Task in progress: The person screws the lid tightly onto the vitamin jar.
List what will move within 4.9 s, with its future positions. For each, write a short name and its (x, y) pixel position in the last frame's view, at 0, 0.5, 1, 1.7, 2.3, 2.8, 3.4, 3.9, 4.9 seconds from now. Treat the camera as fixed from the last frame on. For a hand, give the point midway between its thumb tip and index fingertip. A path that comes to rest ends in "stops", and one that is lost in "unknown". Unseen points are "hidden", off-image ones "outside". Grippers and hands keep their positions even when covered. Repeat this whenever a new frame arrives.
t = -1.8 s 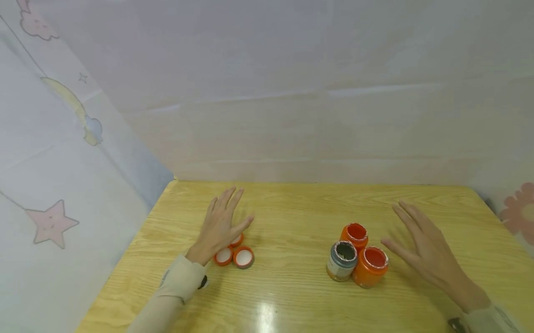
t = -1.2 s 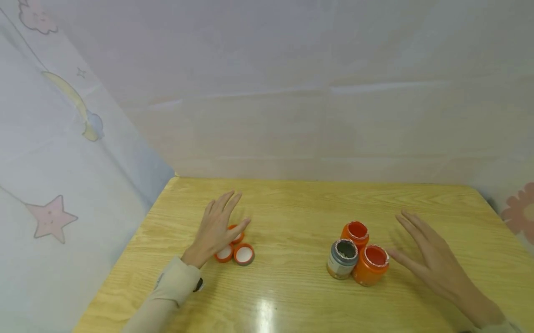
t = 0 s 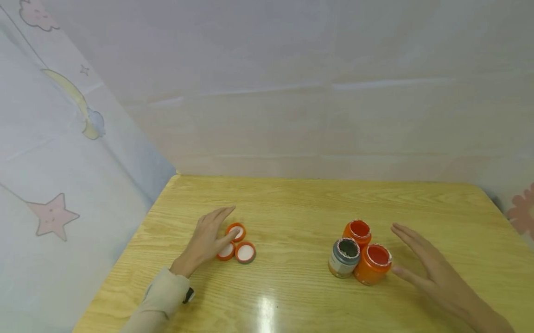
orange vitamin jar: (373, 265) (373, 265) (373, 265) (373, 265) (373, 264) (373, 263) (373, 263) (375, 266) (367, 284)
left hand: (242, 220) (240, 227) (238, 233) (238, 238) (237, 246) (237, 251) stops
right hand: (400, 247) (393, 251) (389, 255) (382, 260) (381, 262) (380, 261) (379, 262) (381, 265) (373, 285)

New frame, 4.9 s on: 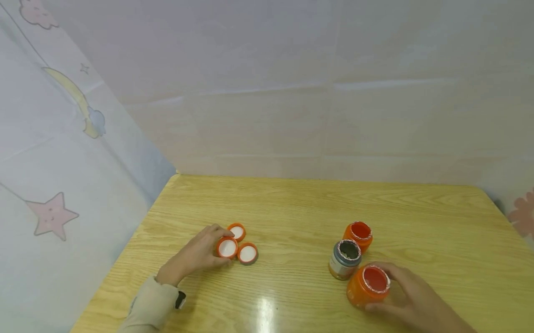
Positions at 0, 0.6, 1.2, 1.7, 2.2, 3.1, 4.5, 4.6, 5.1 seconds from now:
orange vitamin jar: (368, 287) (361, 295) (353, 304) (346, 309) (338, 313) stops
orange screw lid with white liner: (227, 248) (232, 247) (237, 247) (239, 248) (243, 249) (251, 256) (262, 269) (263, 271) (268, 277)
left hand: (236, 251) (240, 251) (244, 250) (245, 250) (247, 252) (256, 260) (269, 274) (270, 275) (275, 280)
right hand: (374, 288) (367, 295) (359, 303) unknown

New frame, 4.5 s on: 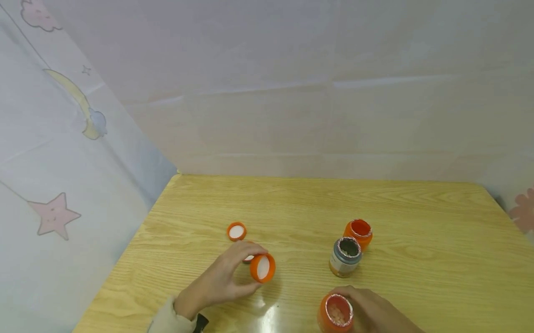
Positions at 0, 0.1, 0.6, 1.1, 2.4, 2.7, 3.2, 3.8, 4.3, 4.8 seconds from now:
orange screw lid with white liner: (263, 267) (264, 269) (269, 275) (274, 279) (290, 287) (291, 287) (296, 290) (306, 293) (312, 294) (318, 297)
left hand: (269, 272) (271, 272) (275, 278) (280, 283) (295, 289) (298, 290) (303, 293) (313, 298) (318, 300) (324, 303)

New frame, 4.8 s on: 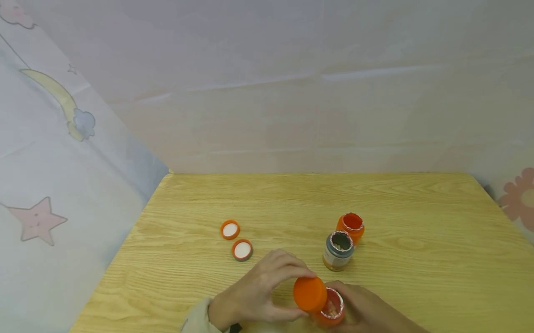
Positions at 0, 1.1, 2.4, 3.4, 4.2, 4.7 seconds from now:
orange screw lid with white liner: (310, 293) (324, 301) (330, 304) stops
left hand: (317, 298) (334, 306) (342, 308) (340, 309) (334, 306) (335, 303)

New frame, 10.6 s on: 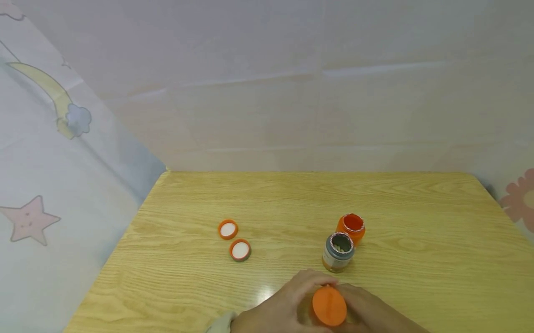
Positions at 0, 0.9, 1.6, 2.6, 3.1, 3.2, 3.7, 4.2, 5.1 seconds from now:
orange vitamin jar: hidden hidden hidden hidden hidden hidden (363, 298) (382, 278) (402, 256)
orange screw lid with white liner: (330, 305) (329, 306) (329, 306) (329, 306) (351, 297) (355, 295) (372, 287) (394, 269) (414, 246)
left hand: (341, 310) (339, 310) (338, 311) (339, 311) (328, 300) (325, 298) (308, 285) (290, 273) (270, 262)

